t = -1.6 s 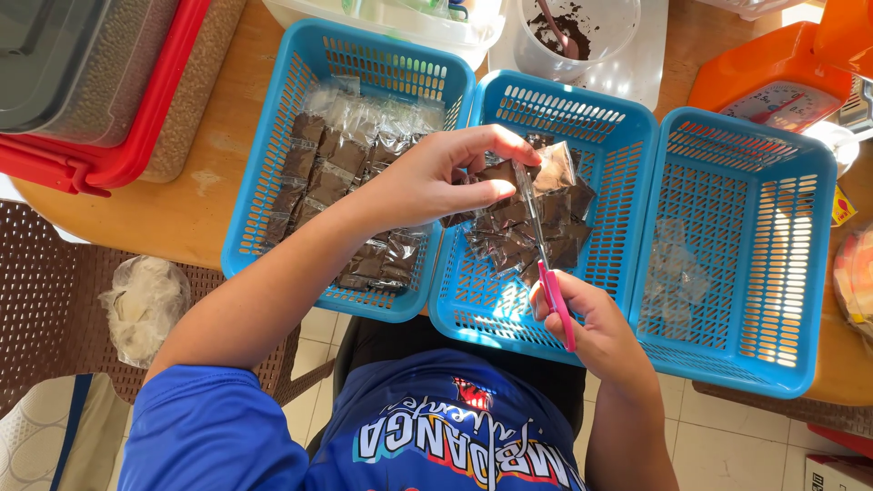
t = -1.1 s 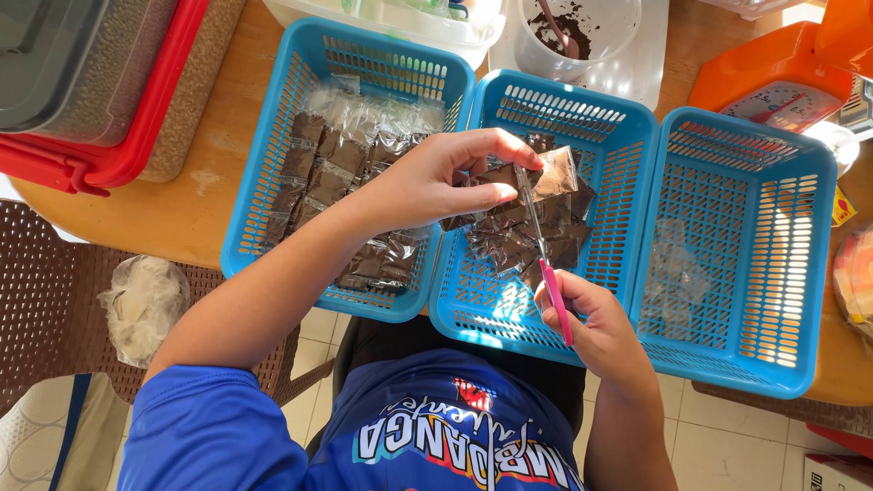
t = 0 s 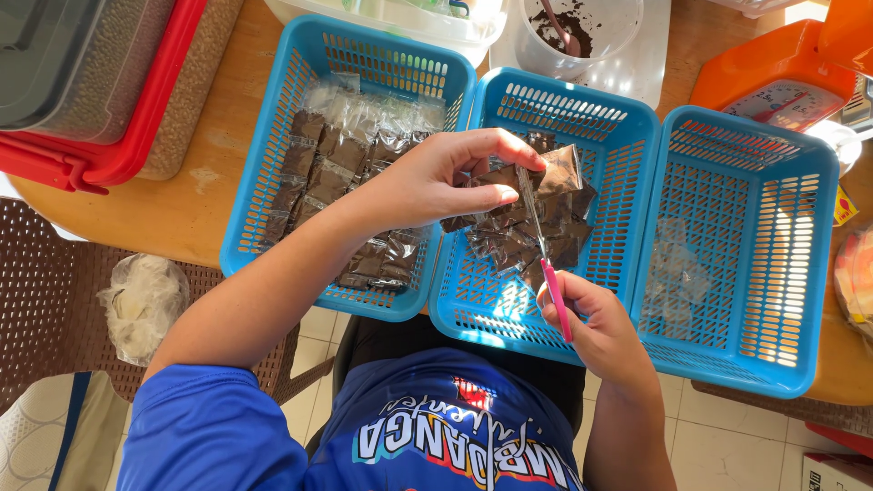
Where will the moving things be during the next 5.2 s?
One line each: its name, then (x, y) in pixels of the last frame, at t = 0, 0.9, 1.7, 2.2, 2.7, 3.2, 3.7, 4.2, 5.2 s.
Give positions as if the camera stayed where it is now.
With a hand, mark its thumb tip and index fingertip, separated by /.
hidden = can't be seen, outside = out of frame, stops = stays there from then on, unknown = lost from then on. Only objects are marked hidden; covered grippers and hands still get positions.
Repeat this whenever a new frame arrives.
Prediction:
pink-handled scissors: (544, 256) (543, 257) (611, 226) (601, 236) (542, 262) (543, 260) (543, 259) (550, 257) (639, 218)
strip of brown powder sachets: (510, 179) (510, 191) (531, 221) (527, 177) (523, 175) (521, 180) (525, 185) (494, 188) (549, 211)
left hand: (514, 192)/(541, 162) (515, 205)/(544, 170) (523, 241)/(556, 181) (522, 198)/(542, 169) (514, 197)/(535, 167) (517, 201)/(542, 170) (519, 206)/(546, 172) (519, 206)/(548, 154) (523, 228)/(543, 209)
right hand: (537, 305)/(548, 326) (536, 298)/(546, 322) (585, 271)/(559, 237) (575, 305)/(558, 266) (539, 316)/(538, 321) (534, 307)/(544, 324) (533, 302)/(546, 328) (543, 303)/(552, 327) (599, 259)/(580, 245)

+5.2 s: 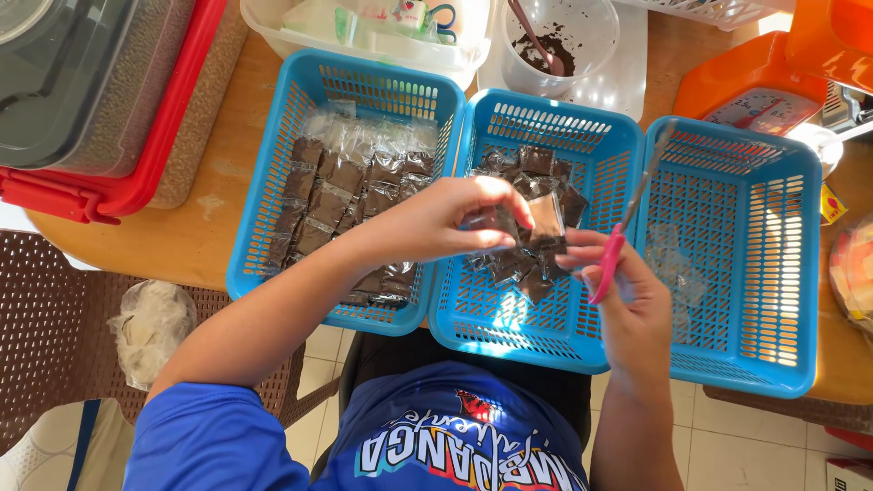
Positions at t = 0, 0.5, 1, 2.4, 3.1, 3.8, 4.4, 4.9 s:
pink-handled scissors: (623, 224) (532, 273) (531, 269) (544, 264) (647, 272) (723, 251) (706, 262) (551, 426)
strip of brown powder sachets: (537, 221) (524, 177) (525, 190) hidden hidden hidden hidden hidden
strip of brown powder sachets: hidden hidden hidden hidden hidden (328, 220) (344, 200) (494, 218)
left hand: (512, 238)/(531, 220) (501, 204)/(521, 177) (505, 215)/(529, 187) (507, 231)/(534, 170) (504, 255)/(536, 198) (301, 240)/(328, 225) (330, 217)/(316, 206) (485, 215)/(511, 199)
right hand: (588, 265)/(570, 252) (531, 327)/(525, 325) (526, 318)/(537, 335) (539, 308)/(548, 329) (635, 286)/(626, 257) (714, 289)/(726, 298) (705, 295)/(721, 315) (601, 489)/(638, 413)

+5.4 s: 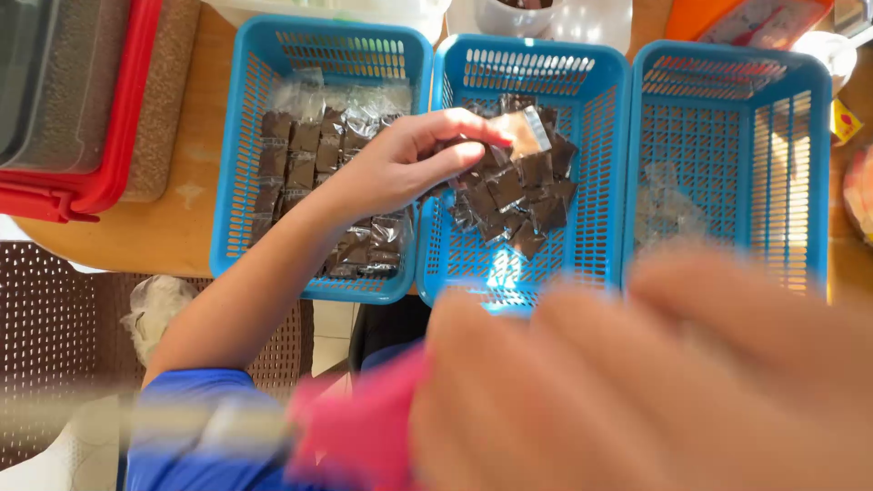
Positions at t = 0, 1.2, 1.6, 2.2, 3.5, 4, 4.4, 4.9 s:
pink-handled scissors: hidden (578, 156) (611, 187) (524, 229) (523, 226) (524, 227) (530, 223) (547, 181)
strip of brown powder sachets: (486, 153) (506, 182) (475, 173) (460, 159) (460, 173) (459, 177) (448, 186) (476, 199)
left hand: (475, 154)/(502, 148) (500, 193)/(521, 150) (492, 170)/(511, 149) (481, 161)/(497, 124) (484, 176)/(504, 141) (486, 178)/(506, 143) (487, 181)/(511, 124) (505, 198)/(533, 150)

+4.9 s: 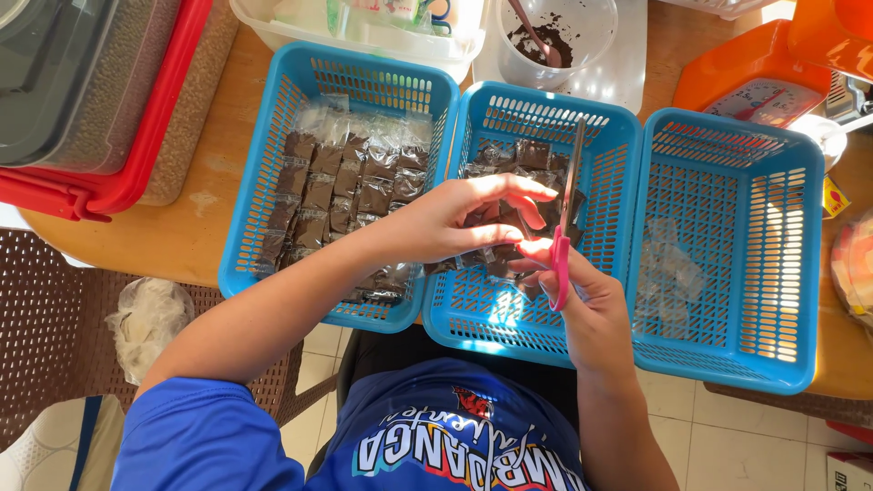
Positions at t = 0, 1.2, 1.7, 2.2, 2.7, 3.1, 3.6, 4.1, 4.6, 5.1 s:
pink-handled scissors: (563, 225) (594, 222) (560, 276) (539, 278) (530, 277) (529, 276) (528, 274) (528, 272) (542, 263) (544, 237)
strip of brown powder sachets: (494, 235) (502, 229) (492, 182) (491, 183) (490, 200) (490, 202) (490, 200) (491, 208) (479, 215) (498, 246)
left hand: (523, 237)/(555, 195) (512, 245)/(525, 227) (502, 193)/(512, 169) (500, 200)/(516, 171) (505, 220)/(523, 190) (506, 225)/(527, 195) (506, 224)/(526, 195) (509, 231)/(527, 200) (509, 238)/(536, 181) (513, 279)/(543, 216)
right hand: (544, 277)/(522, 259) (569, 268)/(553, 247) (553, 337)/(552, 323) (540, 346)/(537, 333) (533, 330)/(541, 337) (532, 326)/(541, 336) (534, 319)/(542, 338) (532, 317)/(543, 337) (542, 308)/(541, 325) (529, 283)/(513, 273)

